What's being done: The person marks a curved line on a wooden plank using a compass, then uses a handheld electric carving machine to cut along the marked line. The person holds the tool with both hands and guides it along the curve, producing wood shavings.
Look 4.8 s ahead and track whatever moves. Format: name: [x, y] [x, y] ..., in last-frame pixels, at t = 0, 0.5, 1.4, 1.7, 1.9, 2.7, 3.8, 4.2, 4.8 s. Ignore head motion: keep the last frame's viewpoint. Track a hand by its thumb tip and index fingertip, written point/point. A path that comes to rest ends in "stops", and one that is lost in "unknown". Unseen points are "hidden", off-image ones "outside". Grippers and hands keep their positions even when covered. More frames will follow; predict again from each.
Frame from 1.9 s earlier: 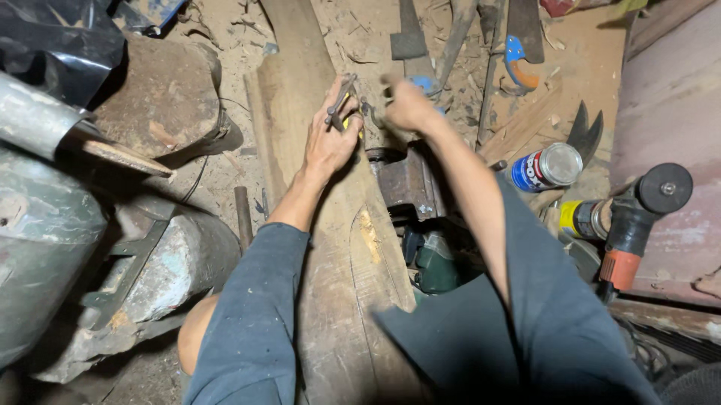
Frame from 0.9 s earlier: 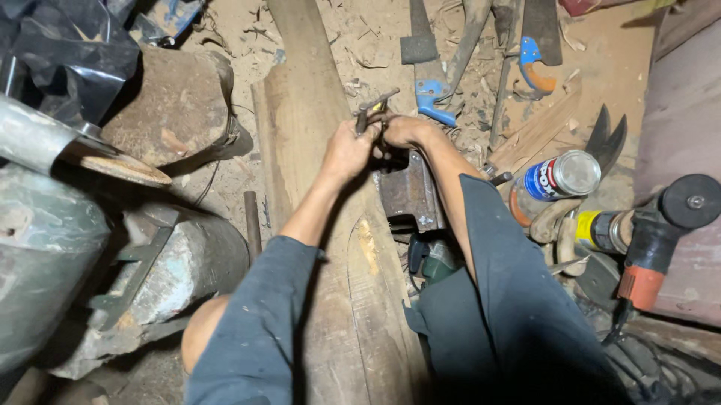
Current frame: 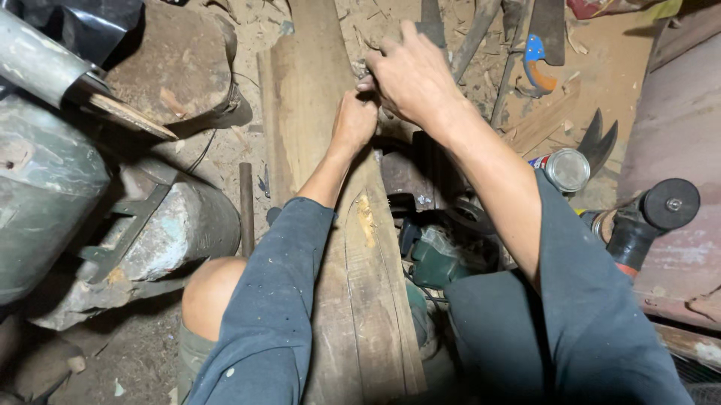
yellow metal C-clamp: [370, 88] [373, 87] [379, 86] [381, 75] [368, 74] [376, 75] [377, 87] stops
long wooden plank: [349, 197] [349, 197] [343, 192] [343, 190] [335, 188] [339, 184] [335, 197] stops
left hand: [371, 98]/[376, 101] [383, 93]/[386, 89] [386, 97]/[393, 91] [384, 91]/[388, 93] [375, 84]/[379, 86] [383, 84]/[386, 86] [382, 95]/[383, 84] [392, 95]/[391, 69] [381, 111]/[385, 95]
right hand: [371, 82]/[379, 63] [400, 80]/[354, 69] [378, 237]/[404, 223] [374, 240]/[358, 242] [373, 240]/[355, 244] [387, 222]/[381, 224] [355, 61]/[358, 63] [373, 40]/[374, 10] [386, 96]/[394, 75]

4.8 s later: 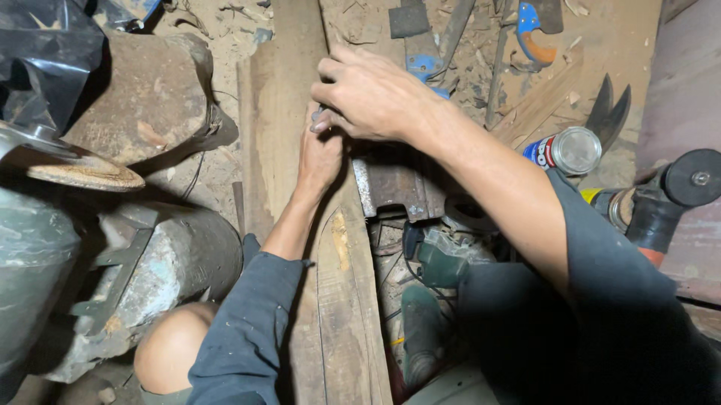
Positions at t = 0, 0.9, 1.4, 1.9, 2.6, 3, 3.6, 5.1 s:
yellow metal C-clamp: [321, 117] [331, 100] [319, 161] [325, 147] [325, 138] [335, 126] [330, 136] [363, 116]
left hand: [339, 132]/[340, 115] [339, 120]/[337, 106] [345, 146]/[328, 114] [341, 139]/[333, 113] [357, 148]/[335, 100] [345, 174]/[348, 146] [338, 144]/[341, 102] [349, 157]/[352, 94]
right hand: [326, 125]/[332, 99] [298, 125]/[282, 99] [330, 150]/[333, 139] [308, 99]/[316, 89] [333, 163]/[324, 123] [347, 138]/[361, 144] [308, 183]/[296, 160] [353, 121]/[359, 119]

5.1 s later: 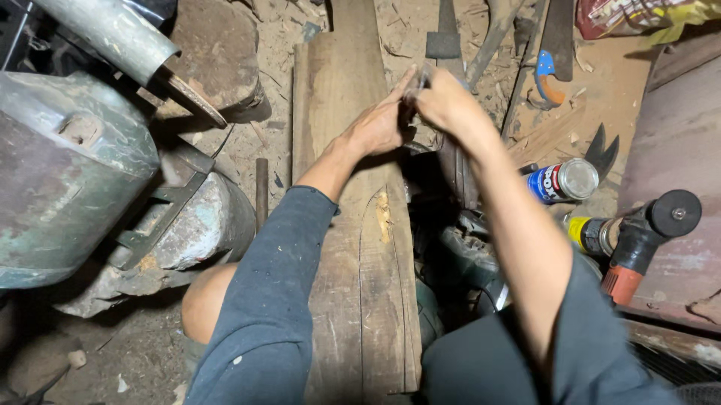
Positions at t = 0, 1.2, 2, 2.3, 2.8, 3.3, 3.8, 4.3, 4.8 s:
yellow metal C-clamp: [413, 96] [402, 96] [394, 94] [397, 98] [401, 97] [413, 96] [402, 112] [389, 124] [393, 90]
left hand: [387, 133]/[401, 79] [411, 119]/[411, 83] [405, 122]/[414, 86] [413, 125]/[417, 114] [414, 117]/[404, 96] [416, 126]/[420, 107] [410, 124]/[419, 96] [412, 144]/[415, 117] [410, 117]/[409, 113]
right hand: [412, 93]/[414, 94] [388, 245]/[397, 233] [385, 96]/[410, 92] [402, 100]/[393, 92] [388, 228]/[400, 211] [416, 112]/[428, 136] [418, 112]/[398, 98] [409, 122]/[396, 113] [384, 236]/[396, 223]

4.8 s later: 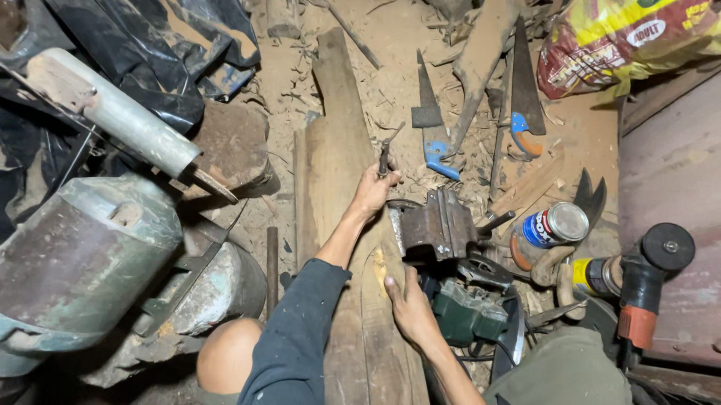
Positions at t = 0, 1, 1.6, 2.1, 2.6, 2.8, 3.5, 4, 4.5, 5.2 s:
yellow metal C-clamp: [384, 158] [373, 162] [374, 162] [375, 171] [389, 163] [388, 161] [384, 174] [383, 170] [380, 173] [374, 170]
long wooden plank: [355, 253] [365, 266] [363, 257] stops
left hand: [402, 177]/[400, 174] [385, 181]/[387, 178] [385, 173]/[378, 148] [399, 180]/[396, 168] [398, 178]/[397, 169] [398, 182]/[396, 157] [383, 181]/[386, 152] [391, 181]/[392, 173] [385, 185]/[390, 177] [371, 187]/[376, 178]
right hand: [389, 282]/[399, 271] [418, 260]/[430, 247] [387, 154]/[384, 138] [394, 167]/[402, 168] [389, 133]/[393, 127] [390, 160]/[391, 135] [402, 176]/[384, 172] [364, 141]/[369, 131] [393, 182]/[368, 154] [378, 167]/[390, 165]

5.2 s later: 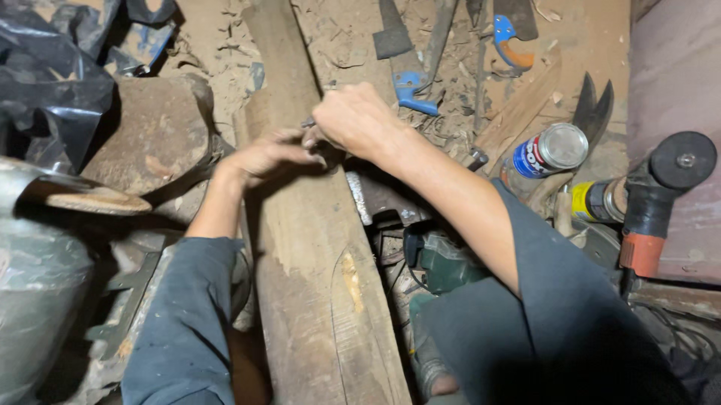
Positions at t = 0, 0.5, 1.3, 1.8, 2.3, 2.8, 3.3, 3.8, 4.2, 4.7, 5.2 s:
yellow metal C-clamp: [317, 135] [324, 125] [312, 158] [338, 140] [338, 135] [335, 149] [340, 135] [348, 136] [350, 143] stops
long wooden plank: [310, 225] [310, 225] [310, 225] [310, 225] [310, 225] [310, 225] [310, 225] [310, 225] [321, 283] [310, 342] [315, 340]
left hand: [319, 156]/[327, 139] [330, 83]/[336, 76] [336, 126]/[344, 112] [348, 109]/[357, 104] [348, 110]/[346, 104] [336, 92]/[341, 79] [337, 89]/[339, 105] [360, 102]/[346, 85] [313, 210]/[294, 187] outside outside
right hand: [320, 130]/[337, 123] [299, 131]/[315, 121] [276, 166]/[278, 134] [311, 150]/[307, 121] [320, 165]/[339, 145] [289, 174]/[264, 151] [310, 161]/[307, 134] [362, 164]/[376, 140] [400, 349]/[397, 330] [402, 376]/[401, 344] [407, 382]/[400, 362]

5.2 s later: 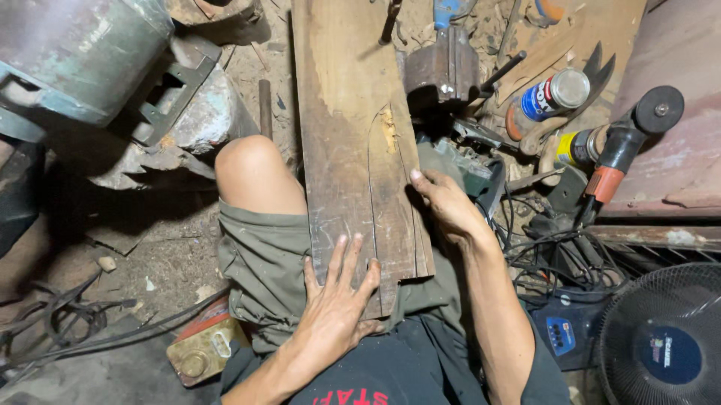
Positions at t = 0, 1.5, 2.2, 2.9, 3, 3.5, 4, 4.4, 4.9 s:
long wooden plank: [351, 107] [351, 72] stops
green electric router: [473, 169] [473, 169] [473, 169] [446, 157] [459, 159] [546, 173] [426, 181] [390, 135] [394, 159]
left hand: [378, 329]/[380, 261] [394, 370]/[390, 376] [434, 239]/[434, 226] [420, 201]/[416, 197] [415, 205]/[412, 201] [424, 147]/[423, 147] [353, 139]/[402, 139] [305, 103]/[350, 92] [342, 191]/[322, 171]

